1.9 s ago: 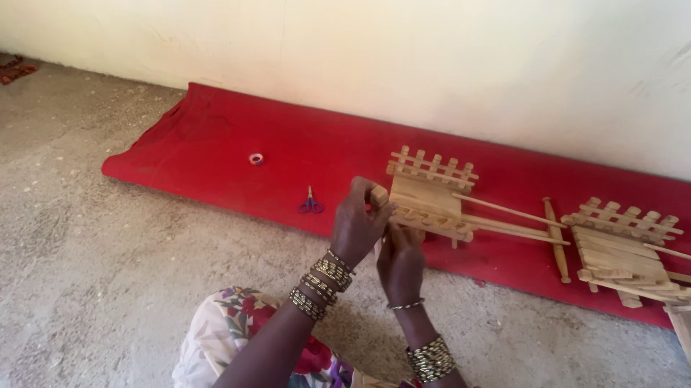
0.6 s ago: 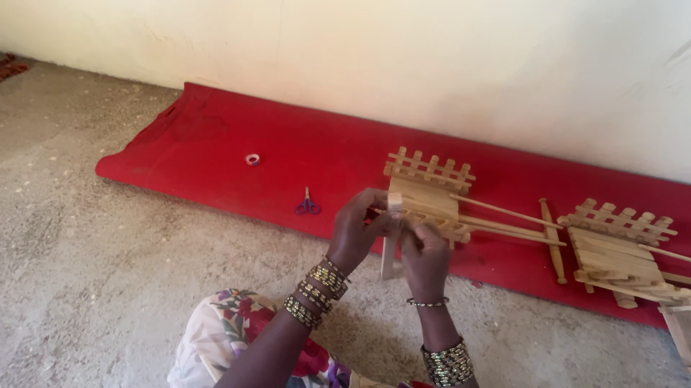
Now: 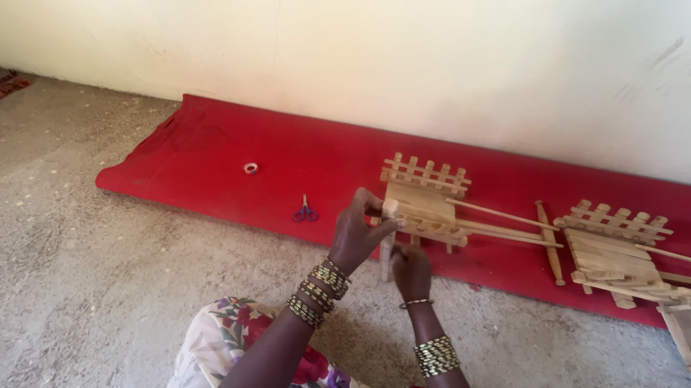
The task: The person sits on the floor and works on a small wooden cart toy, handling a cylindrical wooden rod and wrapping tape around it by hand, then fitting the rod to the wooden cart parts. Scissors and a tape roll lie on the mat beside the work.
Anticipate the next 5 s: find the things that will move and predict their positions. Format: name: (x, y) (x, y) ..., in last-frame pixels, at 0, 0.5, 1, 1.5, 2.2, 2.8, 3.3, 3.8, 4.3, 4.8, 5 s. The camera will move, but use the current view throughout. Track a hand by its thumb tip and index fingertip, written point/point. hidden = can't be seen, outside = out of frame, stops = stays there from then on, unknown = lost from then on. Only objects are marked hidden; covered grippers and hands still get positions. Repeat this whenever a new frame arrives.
long wooden rod piece: (388, 241) (388, 239) (384, 239) (372, 259) (373, 256) (383, 247) (382, 244) (387, 245) stops
left hand: (400, 220)/(380, 207) (394, 212)/(389, 198) (398, 218)/(383, 200) (392, 218)/(375, 213) (388, 215)/(373, 199) (389, 212)/(383, 196) (390, 211)/(378, 200) (402, 210)/(385, 201) (404, 212)/(388, 201) (399, 209)/(383, 191) (402, 214)/(395, 194)
right hand: (396, 251)/(392, 248) (401, 242)/(399, 232) (400, 236)/(399, 226) (383, 256)/(376, 250) (386, 242)/(383, 238) (388, 237)/(391, 222) (392, 260)/(388, 257) (393, 242)/(395, 237) (399, 239)/(402, 224) (395, 243)/(395, 235) (400, 235)/(401, 223)

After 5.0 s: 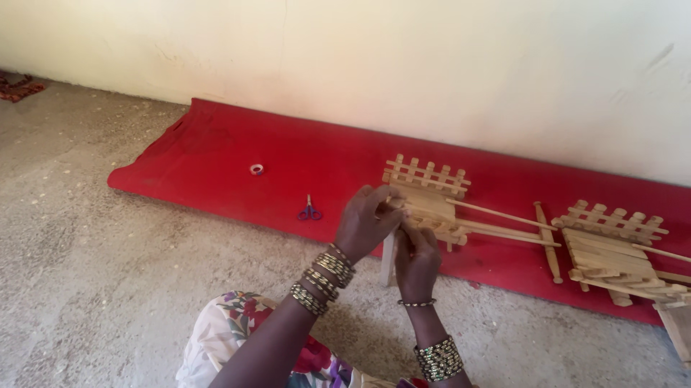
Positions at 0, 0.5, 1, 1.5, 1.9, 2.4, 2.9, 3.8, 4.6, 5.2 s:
long wooden rod piece: (389, 242) (394, 244) (391, 242) (390, 243) (390, 244) (408, 252) (401, 254) (402, 250) (404, 250) (395, 240)
left hand: (403, 212)/(396, 193) (402, 215)/(401, 200) (400, 209)/(394, 196) (403, 210)/(390, 200) (399, 211)/(395, 198) (429, 229)/(425, 216) (425, 228)/(417, 217) (425, 227)/(414, 211) (423, 227)/(426, 203) (402, 211)/(404, 193)
right hand: (401, 233)/(402, 222) (408, 233)/(407, 221) (405, 233)/(405, 222) (406, 228)/(407, 215) (408, 225)/(406, 225) (435, 229)/(429, 214) (427, 224)/(425, 215) (427, 225)/(422, 222) (438, 222)/(433, 212) (405, 247)/(404, 238)

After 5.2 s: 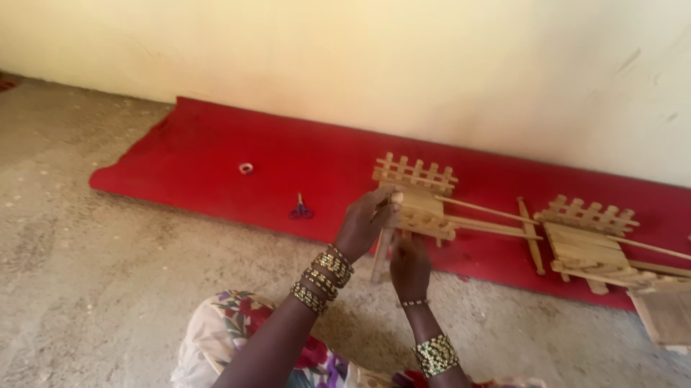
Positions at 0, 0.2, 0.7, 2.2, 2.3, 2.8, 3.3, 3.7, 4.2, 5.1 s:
left hand: (394, 208)/(396, 190) (389, 203)/(390, 183) (394, 196)/(394, 177) (393, 194)/(381, 182) (396, 191)/(383, 180) (387, 199)/(387, 180) (392, 202)/(393, 185) (380, 192)/(377, 179) (398, 197)/(386, 183) (385, 196)/(377, 181)
right hand: (396, 244)/(395, 236) (394, 242)/(390, 233) (397, 232)/(391, 230) (394, 247)/(390, 251) (395, 236)/(392, 238) (396, 236)/(398, 231) (405, 221)/(405, 219) (382, 266)/(385, 262) (398, 233)/(399, 228) (381, 264)/(384, 253)

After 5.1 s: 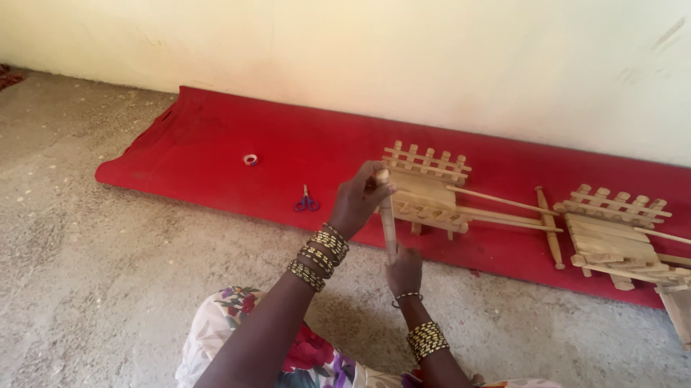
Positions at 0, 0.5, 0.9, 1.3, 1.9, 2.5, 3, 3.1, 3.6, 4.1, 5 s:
long wooden rod piece: (389, 219) (388, 217) (387, 219) (392, 222) (403, 227) (409, 232) (404, 229) (405, 229) (409, 230) (412, 231) (415, 230)
left hand: (393, 188)/(385, 171) (397, 186)/(388, 172) (398, 188)/(388, 174) (398, 197)/(397, 182) (412, 206)/(413, 190) (424, 209)/(426, 194) (420, 207)/(406, 196) (418, 203)/(408, 193) (425, 209)/(426, 183) (428, 205)/(432, 194) (379, 196)/(374, 198)
right hand: (390, 256)/(394, 245) (396, 234)/(391, 236) (391, 226)/(395, 215) (394, 225)/(398, 207) (429, 200)/(429, 192) (423, 196)/(422, 184) (421, 195)/(417, 192) (426, 197)/(419, 192) (440, 196)/(441, 192) (436, 196)/(437, 190) (400, 227)/(410, 224)

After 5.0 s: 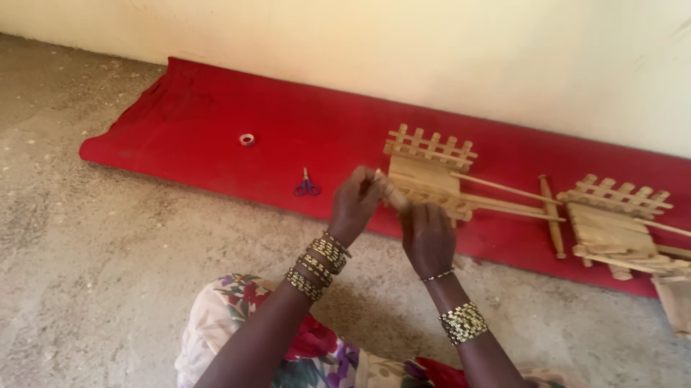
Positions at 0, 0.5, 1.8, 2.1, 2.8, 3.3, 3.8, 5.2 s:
long wooden rod piece: (419, 218) (412, 255) (400, 254) (399, 255) (401, 253) stops
left hand: (382, 182)/(378, 183) (364, 234)/(366, 232) (378, 248)/(381, 248) (380, 253)/(381, 250) (368, 244)/(379, 237) (343, 235)/(346, 230) (344, 237)/(345, 222) (345, 236)/(347, 236)
right hand: (403, 214)/(414, 211) (369, 245)/(371, 240) (426, 263)/(426, 262) (410, 263)/(408, 260) (437, 261)/(439, 259) (367, 245)/(367, 246) (350, 245)/(346, 243) (376, 259)/(376, 253)

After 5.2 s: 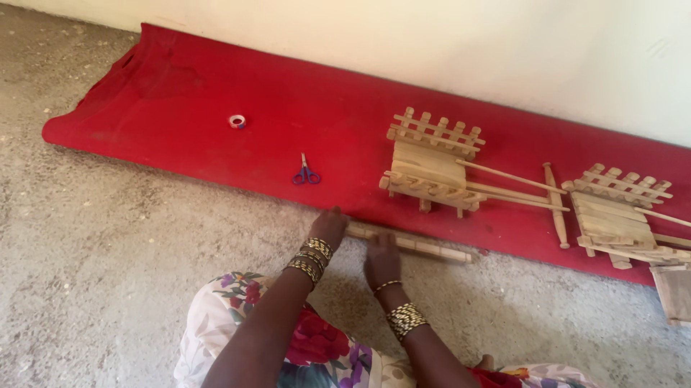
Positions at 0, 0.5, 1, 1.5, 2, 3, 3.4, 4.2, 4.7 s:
left hand: (341, 224)/(343, 223) (344, 221)/(346, 221) (344, 222)/(345, 221) (344, 223)/(344, 224) (340, 221)/(342, 221) (380, 238)/(383, 232) (380, 243)/(383, 232) (369, 238)/(371, 239) (371, 238)/(372, 239)
right hand: (374, 248)/(374, 241) (434, 252)/(435, 251) (408, 259)/(407, 249) (352, 249)/(347, 228) (430, 250)/(433, 245) (422, 253)/(421, 250) (419, 257)/(424, 250) (423, 246)/(428, 248) (396, 263)/(392, 246)

